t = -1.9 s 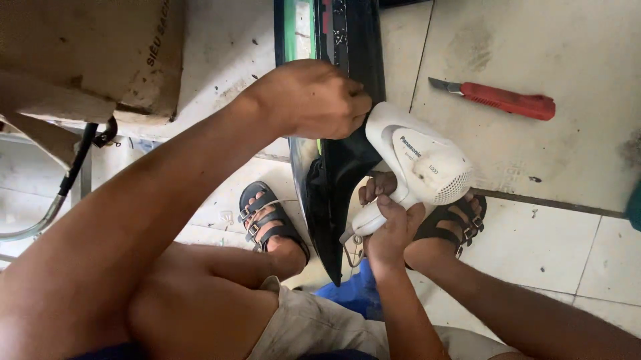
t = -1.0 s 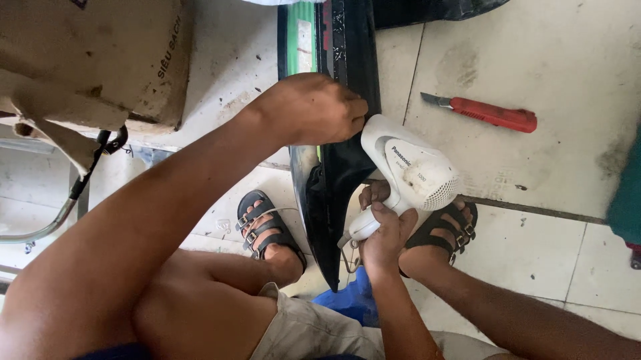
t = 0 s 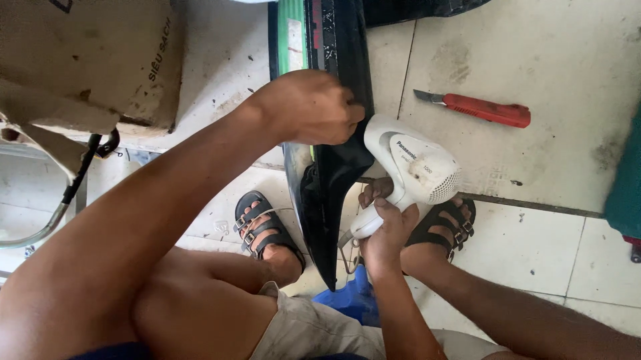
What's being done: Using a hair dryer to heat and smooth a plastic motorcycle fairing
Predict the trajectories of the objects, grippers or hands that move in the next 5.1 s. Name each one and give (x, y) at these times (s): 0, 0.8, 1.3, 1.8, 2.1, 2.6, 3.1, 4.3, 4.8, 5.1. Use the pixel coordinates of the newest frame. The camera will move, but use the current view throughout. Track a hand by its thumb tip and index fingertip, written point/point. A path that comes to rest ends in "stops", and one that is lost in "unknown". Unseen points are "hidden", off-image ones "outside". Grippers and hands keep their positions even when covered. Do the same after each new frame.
white hair dryer: (409, 168) (407, 167) (406, 168) (402, 171) (403, 171) (399, 172) (390, 177) stops
right hand: (378, 199)/(384, 193) (376, 199)/(383, 192) (374, 201)/(379, 197) (370, 201)/(378, 200) (369, 203)/(375, 205) (368, 208)/(370, 208) (358, 210)/(365, 217) (358, 201)/(364, 207) stops

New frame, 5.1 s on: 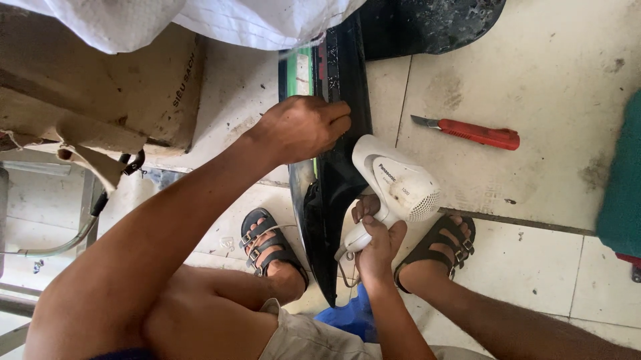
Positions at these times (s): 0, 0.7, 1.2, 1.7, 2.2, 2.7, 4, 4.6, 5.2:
white hair dryer: (395, 185) (451, 137) (456, 88) stops
black fairing with green stripe: (327, 180) (331, 175) (335, 171) (335, 168) (330, 171) (334, 167) (335, 165) (334, 163) (330, 160)
left hand: (333, 124)/(334, 127) (331, 130)/(339, 114) (346, 129)/(345, 132) (350, 116)/(347, 114) (346, 115)/(349, 113) (328, 126)/(349, 114) (329, 150)/(346, 82) (330, 149)/(345, 81) (336, 137)/(342, 108)
right hand: (363, 209)/(371, 212) (431, 165)/(444, 156) (368, 155)/(369, 150) (355, 149)/(354, 140) (344, 146)/(350, 135) (356, 143)/(367, 125) (358, 143)/(365, 115) (357, 139)/(364, 110) (349, 136)/(353, 119)

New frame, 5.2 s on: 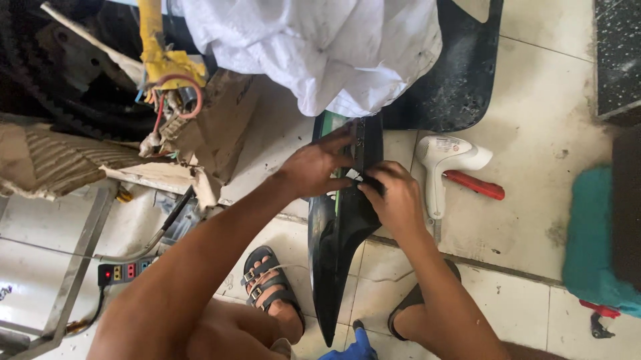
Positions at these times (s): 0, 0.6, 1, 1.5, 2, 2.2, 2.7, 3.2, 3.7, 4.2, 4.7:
white hair dryer: (447, 158) (448, 159) (448, 164) (381, 191) (357, 192) (359, 196) (359, 197) (357, 197) (359, 198) stops
black fairing with green stripe: (344, 204) (346, 205) (329, 211) (297, 215) (292, 212) (291, 209) (290, 208) (289, 208) (290, 207) (291, 207) (295, 212)
left hand: (350, 187)/(357, 165) (362, 179)/(361, 174) (342, 185)/(343, 181) (301, 194)/(309, 181) (302, 186)/(303, 182) (303, 182)/(302, 179) (302, 180)/(302, 172) (301, 179)/(299, 172) (303, 179)/(301, 174) (302, 179)/(301, 172) (304, 198)/(302, 165)
right hand: (362, 186)/(366, 174) (448, 184)/(444, 183) (427, 197)/(445, 185) (375, 213)/(370, 211) (354, 216)/(349, 217) (352, 215)/(349, 223) (350, 215)/(348, 224) (349, 215)/(347, 223) (350, 217)/(349, 229) stops

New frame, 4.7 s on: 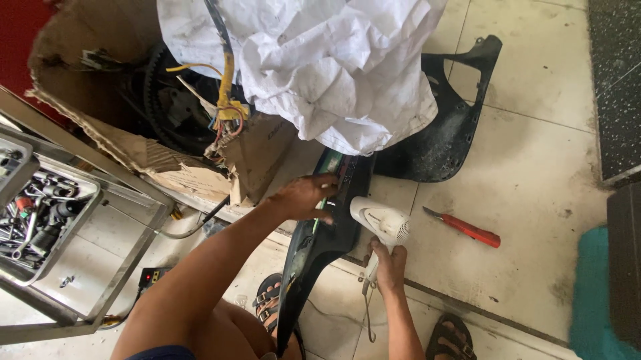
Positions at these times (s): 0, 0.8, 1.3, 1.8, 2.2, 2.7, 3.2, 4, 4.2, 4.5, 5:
left hand: (334, 218)/(336, 193) (338, 204)/(343, 195) (336, 204)/(344, 197) (329, 219)/(345, 201) (330, 211)/(339, 202) (336, 217)/(342, 193) (341, 205)/(342, 198) (345, 207)/(345, 204) (345, 206)/(344, 204) (349, 202)/(341, 200) (349, 196)/(342, 196)
right hand: (373, 239)/(371, 252) (371, 252)/(369, 241) (373, 251)/(372, 239) (374, 250)/(374, 236) (375, 251)/(375, 236) (375, 251)/(374, 238) (376, 249)/(373, 240) (374, 251)/(370, 243) (374, 251)/(372, 241) (371, 243)/(370, 239) (372, 239)/(371, 234)

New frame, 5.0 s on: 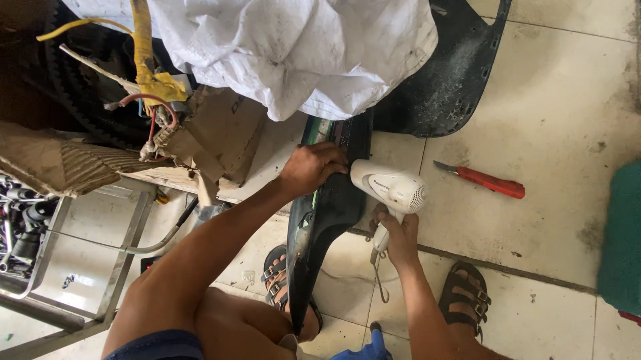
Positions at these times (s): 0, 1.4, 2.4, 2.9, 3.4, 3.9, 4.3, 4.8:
left hand: (347, 168)/(340, 169) (334, 166)/(330, 169) (332, 161)/(335, 163) (337, 164)/(338, 155) (344, 177)/(339, 157) (333, 173)/(339, 167) (333, 169)/(338, 160) (336, 166)/(345, 171)

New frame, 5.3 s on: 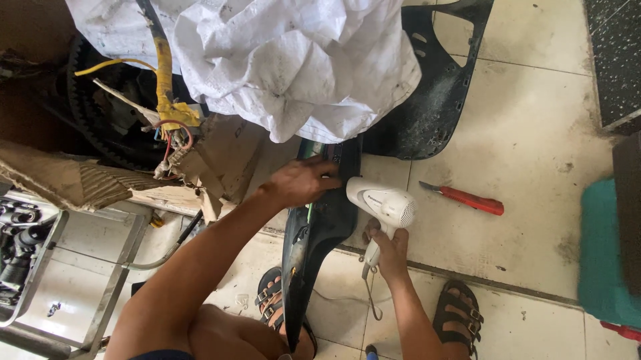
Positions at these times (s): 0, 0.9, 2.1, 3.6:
left hand: (328, 189)/(340, 183) (334, 184)/(329, 180) (334, 182)/(332, 179) (330, 177)/(330, 175)

